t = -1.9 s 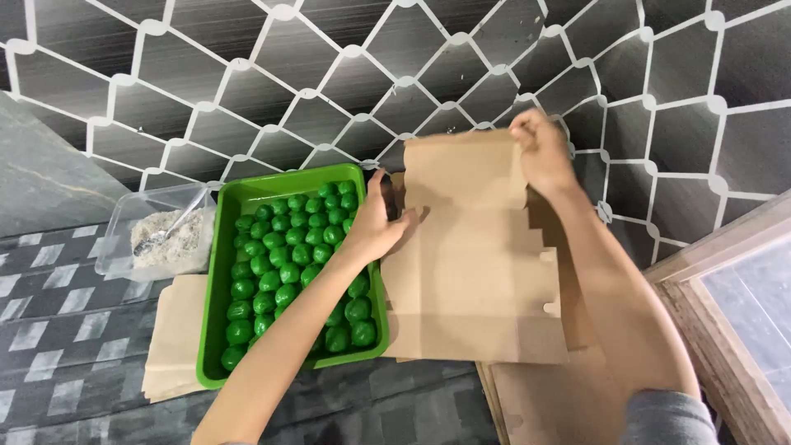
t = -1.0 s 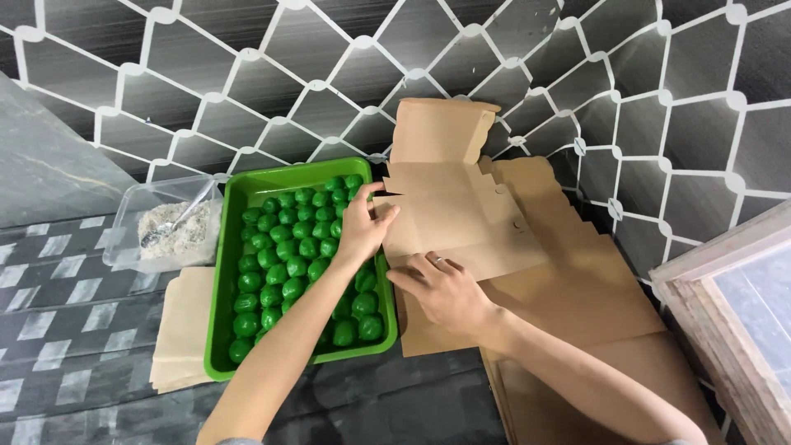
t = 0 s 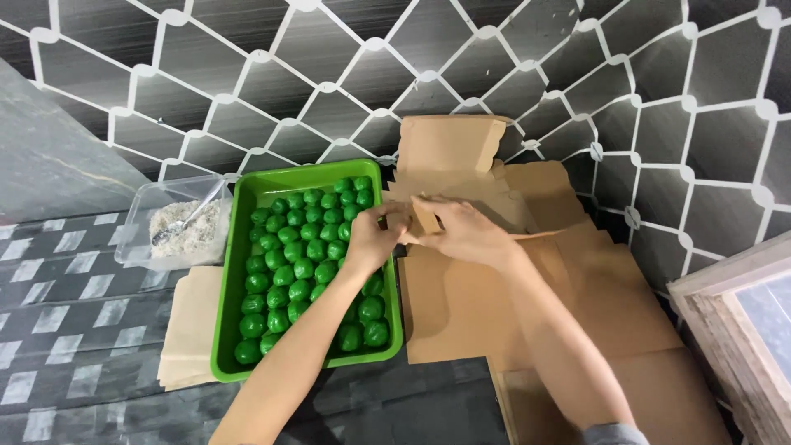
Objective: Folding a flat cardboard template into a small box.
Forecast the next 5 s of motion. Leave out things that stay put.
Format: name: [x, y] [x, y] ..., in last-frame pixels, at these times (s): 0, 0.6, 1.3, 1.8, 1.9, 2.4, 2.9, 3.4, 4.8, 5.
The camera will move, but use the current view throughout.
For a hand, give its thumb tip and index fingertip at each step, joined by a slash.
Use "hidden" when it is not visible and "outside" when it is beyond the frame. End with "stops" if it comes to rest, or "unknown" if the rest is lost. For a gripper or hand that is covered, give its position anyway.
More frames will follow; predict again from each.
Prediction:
left hand: [403, 225]/[404, 208] [409, 221]/[401, 205] [429, 231]/[412, 208] [425, 234]/[411, 210] [425, 234]/[413, 209] [424, 233]/[408, 213] [421, 231]/[409, 210] [419, 233]/[405, 213] stops
right hand: [419, 239]/[410, 196] [428, 239]/[416, 219] [438, 230]/[422, 204] [433, 233]/[421, 210] [434, 231]/[422, 211] [434, 232]/[421, 218] [432, 230]/[423, 225] [432, 235]/[423, 229] stops

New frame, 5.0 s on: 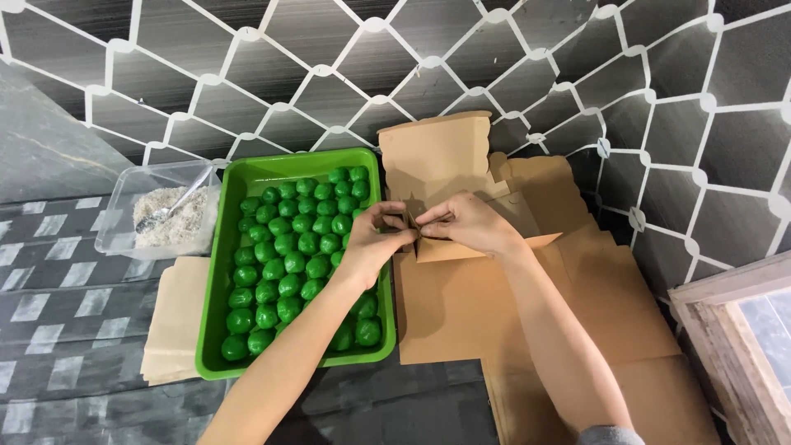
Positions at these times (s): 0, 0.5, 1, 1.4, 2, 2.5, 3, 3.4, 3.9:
left hand: [414, 235]/[405, 208] [412, 231]/[409, 212] [421, 231]/[423, 216] [438, 250]/[422, 240] [528, 260]/[540, 224] [499, 230]/[507, 222] [494, 239]/[492, 225] [484, 235]/[473, 211] [490, 236]/[483, 224]
right hand: [425, 234]/[418, 225] [423, 231]/[417, 223] [431, 236]/[422, 216] [535, 207]/[540, 201] [528, 231]/[504, 217] [516, 223]/[510, 210] [490, 231]/[489, 212] [499, 231]/[490, 223] [490, 238]/[490, 225]

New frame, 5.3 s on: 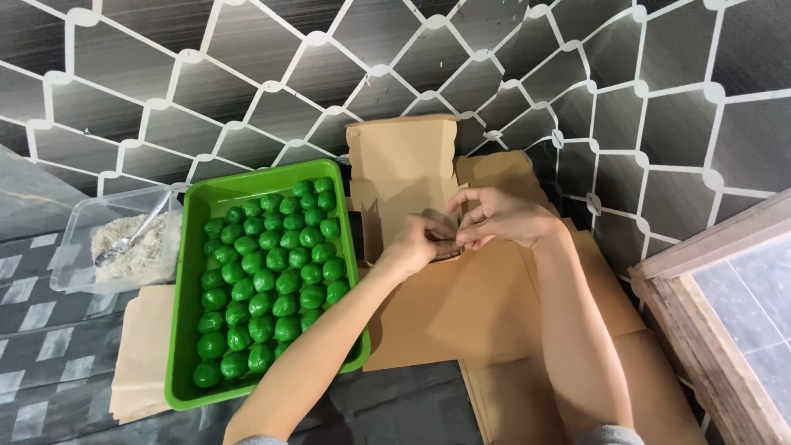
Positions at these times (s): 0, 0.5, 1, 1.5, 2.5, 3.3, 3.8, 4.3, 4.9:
left hand: [462, 243]/[454, 233] [473, 234]/[452, 218] [454, 232]/[455, 226] [455, 231]/[444, 217] [456, 231]/[455, 230] [457, 231]/[458, 230] [452, 232]/[440, 213] [455, 235]/[446, 219] [460, 233]/[451, 225]
right hand: [458, 243]/[448, 216] [468, 230]/[466, 217] [463, 235]/[456, 232] [454, 246]/[453, 227] [461, 242]/[457, 219] [456, 241]/[457, 231] [462, 243]/[456, 235] [462, 243]/[458, 235] [463, 243]/[460, 228]

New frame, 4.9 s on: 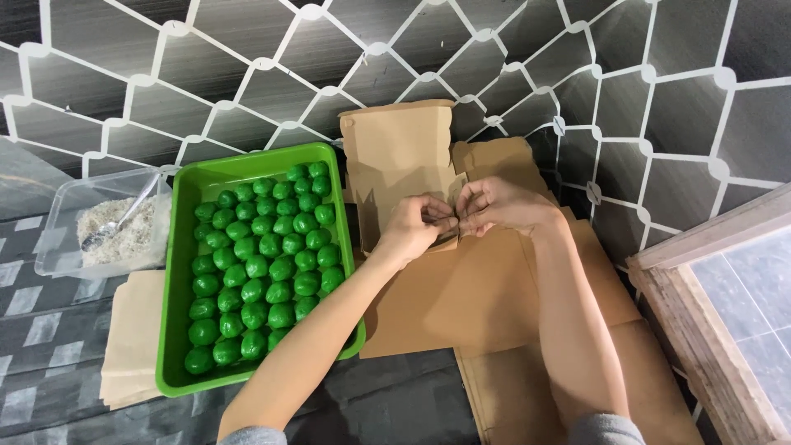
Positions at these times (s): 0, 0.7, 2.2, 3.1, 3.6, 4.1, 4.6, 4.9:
right hand: [461, 231]/[458, 216] [460, 225]/[458, 206] [462, 222]/[462, 202] [459, 224]/[456, 201] [462, 226]/[458, 203] [462, 222]/[457, 195] stops

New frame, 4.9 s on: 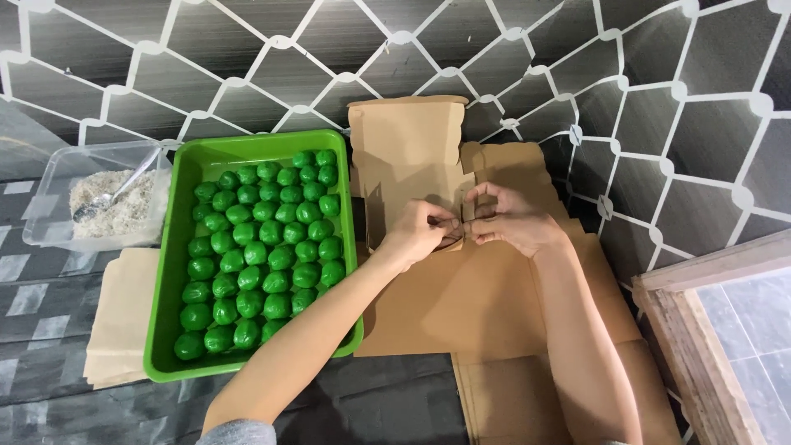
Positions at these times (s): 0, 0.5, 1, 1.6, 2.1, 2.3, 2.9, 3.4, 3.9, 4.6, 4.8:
brown cardboard box template: [409, 177] [410, 177] [409, 181] [413, 183] [413, 186] [417, 191] [429, 201] [432, 202] [410, 201] [412, 199] [413, 207]
left hand: [456, 227]/[458, 219] [454, 232]/[458, 222] [477, 229]/[454, 199] [466, 233]/[464, 208] [464, 233]/[448, 201] [467, 239]/[463, 219] [460, 265]/[470, 231] [464, 273]/[474, 239] [469, 249]/[457, 194] [452, 204]/[453, 195] [454, 220]/[452, 205]
right hand: [470, 229]/[466, 200] [465, 225]/[463, 188] [475, 196]/[466, 179] [476, 202]/[465, 194] [465, 208]/[458, 192] [496, 217]/[476, 180] [473, 201]/[476, 178] [473, 197]/[479, 178] [471, 214]/[457, 205] [466, 220]/[469, 202] [468, 212]/[476, 198]

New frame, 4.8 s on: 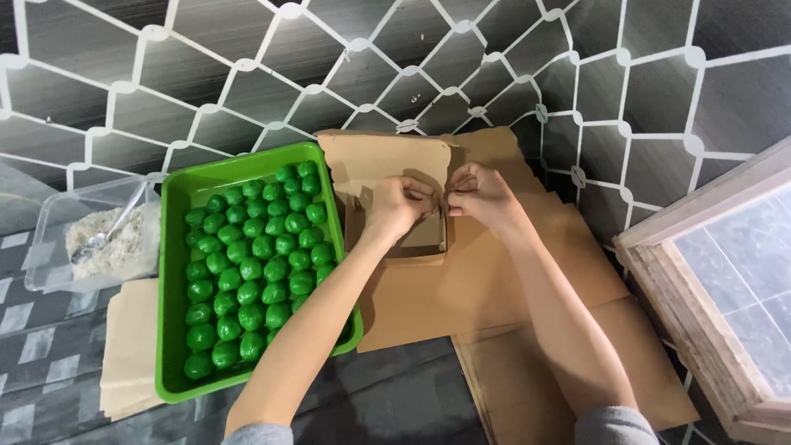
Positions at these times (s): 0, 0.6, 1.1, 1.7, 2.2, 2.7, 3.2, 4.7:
right hand: [445, 197]/[452, 183] [459, 203]/[449, 185] [452, 203]/[446, 188] [436, 202]/[442, 200] [436, 202]/[442, 202] [439, 202]/[449, 199] stops

